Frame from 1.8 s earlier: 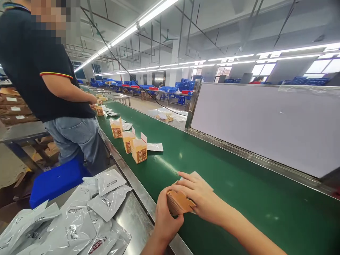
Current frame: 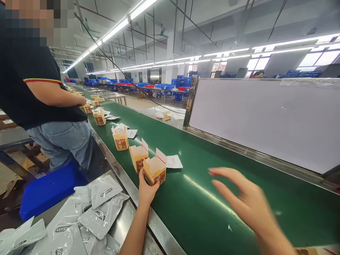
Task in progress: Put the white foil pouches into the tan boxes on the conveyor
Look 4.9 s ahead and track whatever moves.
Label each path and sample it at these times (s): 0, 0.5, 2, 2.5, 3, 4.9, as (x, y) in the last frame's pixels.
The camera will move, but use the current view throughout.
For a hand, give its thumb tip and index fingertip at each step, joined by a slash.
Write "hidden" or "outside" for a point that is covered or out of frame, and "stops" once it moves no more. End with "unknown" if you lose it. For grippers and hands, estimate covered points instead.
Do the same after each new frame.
tan cardboard box: (155, 171) (169, 188) hidden hidden hidden hidden
tan cardboard box: (139, 158) (139, 158) (159, 185) (157, 180) (156, 176) hidden
white foil pouch: (131, 133) (131, 133) (131, 133) (145, 132) (158, 130) hidden
tan cardboard box: (121, 139) (121, 139) (121, 139) (121, 139) (121, 139) (153, 177)
left hand: (158, 180)/(144, 168) (167, 198)/(157, 181) (166, 198)/(146, 175) unknown
right hand: (206, 175)/(206, 165) (180, 162)/(183, 159) unknown

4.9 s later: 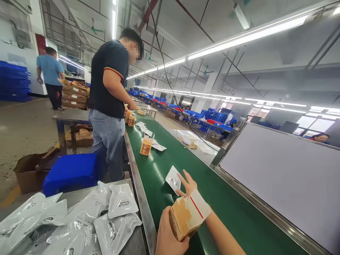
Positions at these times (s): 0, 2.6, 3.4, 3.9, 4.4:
tan cardboard box: (146, 146) (146, 146) (146, 146) (146, 146) (182, 210)
white foil pouch: (158, 147) (158, 147) (158, 147) (185, 179) (215, 196)
left hand: (183, 240)/(172, 208) (199, 254)/(198, 246) (182, 229)/(181, 232) (173, 196)/(155, 175) (183, 225)/(173, 199)

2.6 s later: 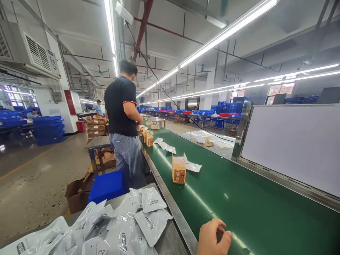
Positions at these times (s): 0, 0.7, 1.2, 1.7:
tan cardboard box: (179, 171) (179, 171) (179, 171) (222, 180)
white foil pouch: (193, 166) (193, 166) (209, 170) (241, 171)
left hand: (229, 237)/(229, 232) (207, 216)/(208, 220) (194, 191)/(174, 175) (209, 214)/(195, 193)

